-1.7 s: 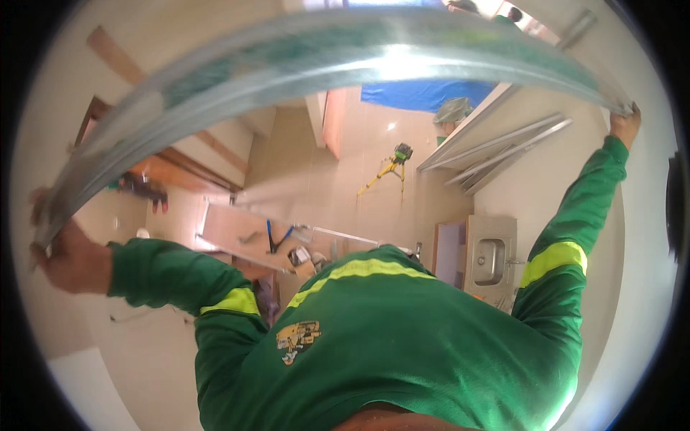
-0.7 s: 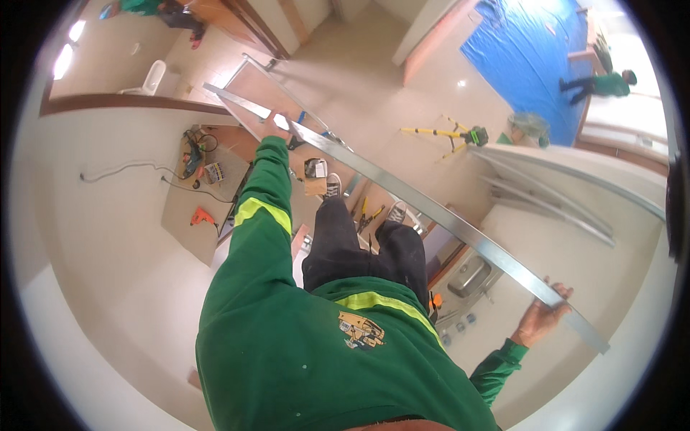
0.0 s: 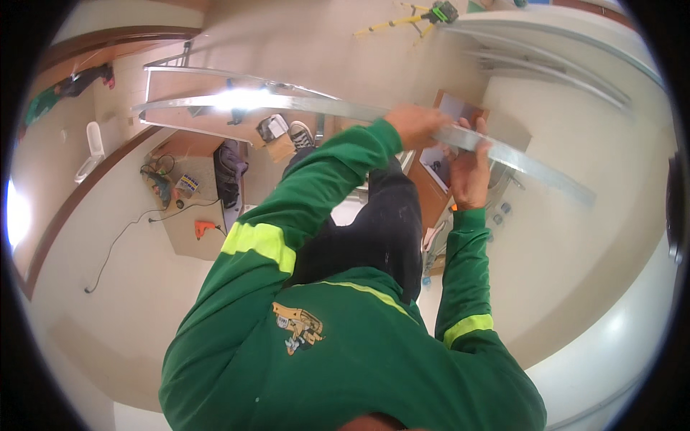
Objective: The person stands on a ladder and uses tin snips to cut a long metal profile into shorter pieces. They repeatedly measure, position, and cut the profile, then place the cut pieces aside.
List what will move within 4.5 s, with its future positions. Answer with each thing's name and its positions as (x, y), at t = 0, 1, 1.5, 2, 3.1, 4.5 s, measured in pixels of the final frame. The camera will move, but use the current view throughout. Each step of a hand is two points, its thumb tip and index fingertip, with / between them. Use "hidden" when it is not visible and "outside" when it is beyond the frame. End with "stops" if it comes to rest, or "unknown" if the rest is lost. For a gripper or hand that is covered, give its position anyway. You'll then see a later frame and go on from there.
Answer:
long silver metal profile: (356, 110) (340, 118) (362, 126) (382, 146) (455, 149) (378, 176)
yellow-handled tin snips: (351, 148) (351, 148) (375, 139) (439, 255) (572, 263) (538, 296)
left hand: (434, 147)/(442, 122) (400, 130)/(403, 125) (421, 164)/(419, 142) (481, 203)/(465, 155) (535, 185)/(491, 147) (567, 267)/(556, 227)
right hand: (484, 141)/(472, 124) (360, 156)/(357, 151) (385, 156)/(386, 148) (436, 281)/(423, 259) (533, 262)/(560, 243) (512, 293)/(531, 273)

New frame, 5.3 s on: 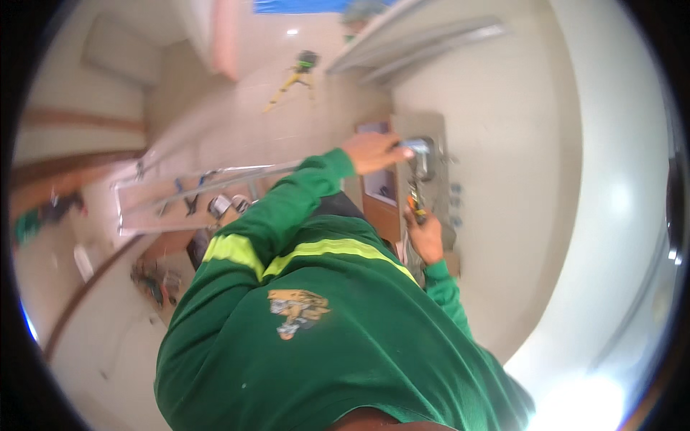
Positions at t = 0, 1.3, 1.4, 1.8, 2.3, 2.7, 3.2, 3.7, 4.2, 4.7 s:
long silver metal profile: (282, 168) (287, 169) (281, 168) (268, 170) (400, 151) (399, 150) (394, 159) (324, 161) (317, 203) (306, 199)
yellow-handled tin snips: (416, 200) (401, 181) (399, 185) (402, 199) (406, 192) (406, 189) (395, 185) (414, 215) (457, 202) (449, 191)
left hand: (412, 155)/(397, 148) (385, 146)/(389, 138) (387, 142)/(387, 135) (397, 146)/(385, 141) (404, 159)/(392, 153) (404, 158)/(389, 153) (399, 176)/(387, 162) (389, 163)/(371, 161) (383, 220)/(370, 209) (373, 212)/(360, 202)
right hand: (406, 212)/(414, 215) (392, 202)/(399, 204) (392, 209)/(402, 209) (394, 214)/(407, 214) (395, 214)/(408, 216) (397, 214)/(411, 217) (390, 206)/(397, 208) (411, 236)/(425, 221) (481, 225)/(487, 201) (477, 212)/(479, 186)

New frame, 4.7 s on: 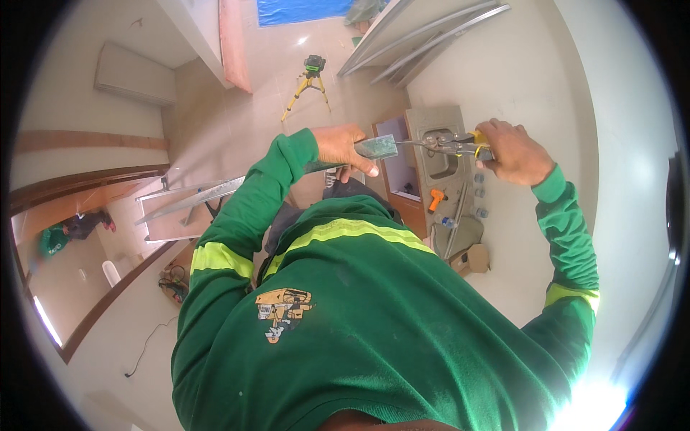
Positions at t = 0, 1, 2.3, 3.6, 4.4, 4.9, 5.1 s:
long silver metal profile: (307, 169) (273, 181) (277, 160) (274, 186) (295, 181) (275, 165) (283, 169)
yellow-handled tin snips: (453, 145) (438, 148) (445, 155) (442, 187) (436, 177) (461, 178) (436, 198)
left hand: (375, 174)/(363, 168) (357, 176)/(348, 161) (377, 158)/(370, 134) (385, 187)/(371, 168) (389, 180)/(377, 170) (373, 156)/(365, 141) (388, 171)/(382, 148)
right hand: (486, 163)/(483, 136) (479, 153)/(462, 133) (448, 186)/(443, 162) (467, 207)/(461, 182) (467, 189)/(465, 177) (478, 202)/(479, 169) (428, 222)/(436, 214)

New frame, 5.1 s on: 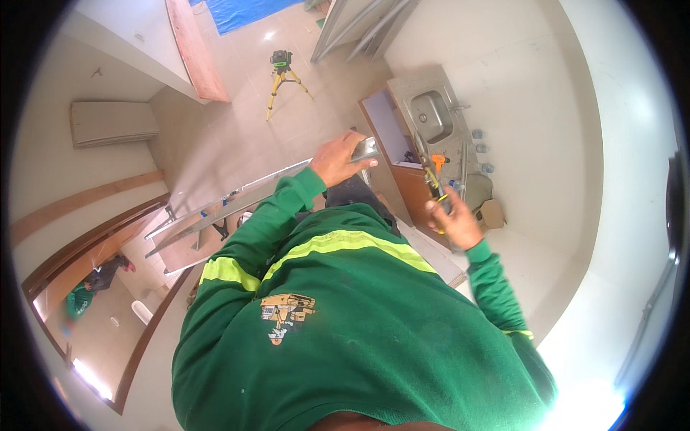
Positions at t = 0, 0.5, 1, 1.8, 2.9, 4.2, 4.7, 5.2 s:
long silver metal profile: (267, 189) (247, 208) (248, 222) (236, 212) (258, 193) (365, 105) stops
yellow-handled tin snips: (431, 179) (404, 200) (391, 197) (398, 176) (398, 162) (391, 143) (395, 145) (398, 147)
left hand: (374, 163)/(363, 139) (371, 164)/(366, 150) (373, 169)/(368, 156) (378, 145)/(375, 128) (385, 151)/(380, 132) (373, 109)/(366, 99) (378, 112)/(368, 98) (373, 108)/(362, 101)
right hand: (427, 207)/(435, 194) (399, 227)/(413, 202) (384, 220)/(400, 196) (391, 202)/(411, 193) (392, 182)/(397, 185) (387, 168)/(406, 166) (390, 168)/(409, 170) (393, 166)/(412, 169)

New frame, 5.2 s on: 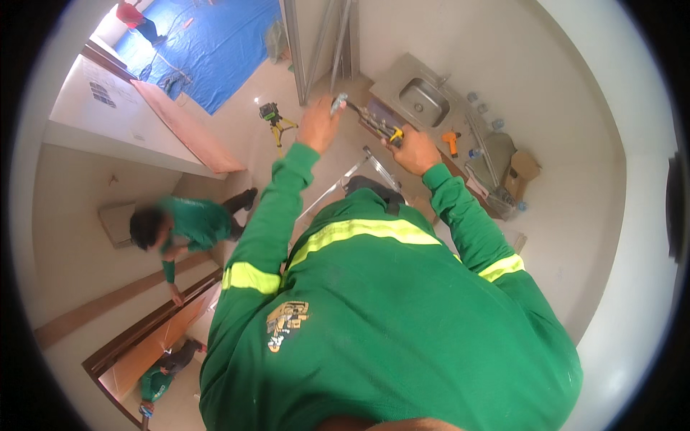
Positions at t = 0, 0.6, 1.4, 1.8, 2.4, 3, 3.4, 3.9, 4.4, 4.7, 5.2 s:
long silver metal profile: (337, 105) (320, 93) (282, 176) (287, 178) (303, 188) (300, 190) (304, 188) (304, 190) (302, 192) (304, 195) (306, 196)
yellow-handled tin snips: (381, 126) (367, 110) (380, 124) (384, 129) (385, 138) (385, 145) (386, 147) (376, 153) (378, 152) (379, 147) (383, 158)
left hand: (340, 103)/(331, 103) (327, 97)/(315, 105) (340, 103)/(330, 124) (344, 108)/(337, 129) (361, 120)/(350, 141) (355, 128)/(345, 152) (360, 131)/(352, 151) (338, 131)/(341, 143) (343, 127)/(350, 145) (347, 128)/(347, 152) (353, 130)/(348, 159)
right hand: (383, 144)/(404, 140) (374, 126)/(384, 120) (380, 138)/(394, 133) (386, 148)/(403, 137) (387, 155)/(399, 150) (390, 165)/(401, 154) (384, 159)/(396, 156) (377, 172)/(391, 163) (378, 170)/(391, 167) (382, 166)/(393, 163) (380, 176)/(392, 171)

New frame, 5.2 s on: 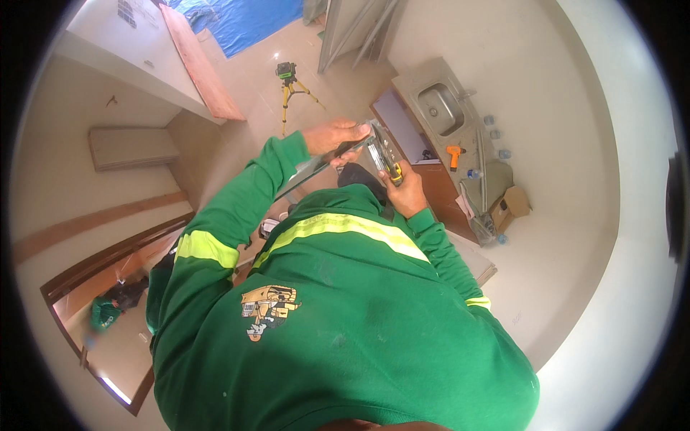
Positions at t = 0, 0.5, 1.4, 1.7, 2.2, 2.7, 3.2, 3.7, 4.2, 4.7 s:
long silver metal profile: (302, 175) (296, 167) (257, 199) (263, 197) (274, 186) (293, 178) (311, 149) (338, 154) (369, 172) (365, 184)
yellow-handled tin snips: (387, 156) (390, 150) (401, 144) (403, 139) (419, 115) (416, 104) (486, 70) (503, 93) (514, 106) (525, 128)
left hand: (369, 123)/(354, 150) (360, 118)/(353, 144) (360, 133)/(350, 127) (358, 136)/(351, 130) (369, 137)/(363, 131) (371, 136)/(369, 131) (419, 92)/(413, 91) (450, 104)/(443, 102) (474, 138)/(464, 135) (480, 155)/(472, 152)
right hand: (380, 173)/(392, 171) (387, 168)/(398, 168) (406, 165)/(420, 148) (418, 155)/(432, 135) (439, 132)/(437, 108) (439, 113)/(438, 92) (508, 87)/(505, 69) (526, 106)/(526, 88) (544, 110)/(551, 102) (554, 134)/(558, 128)

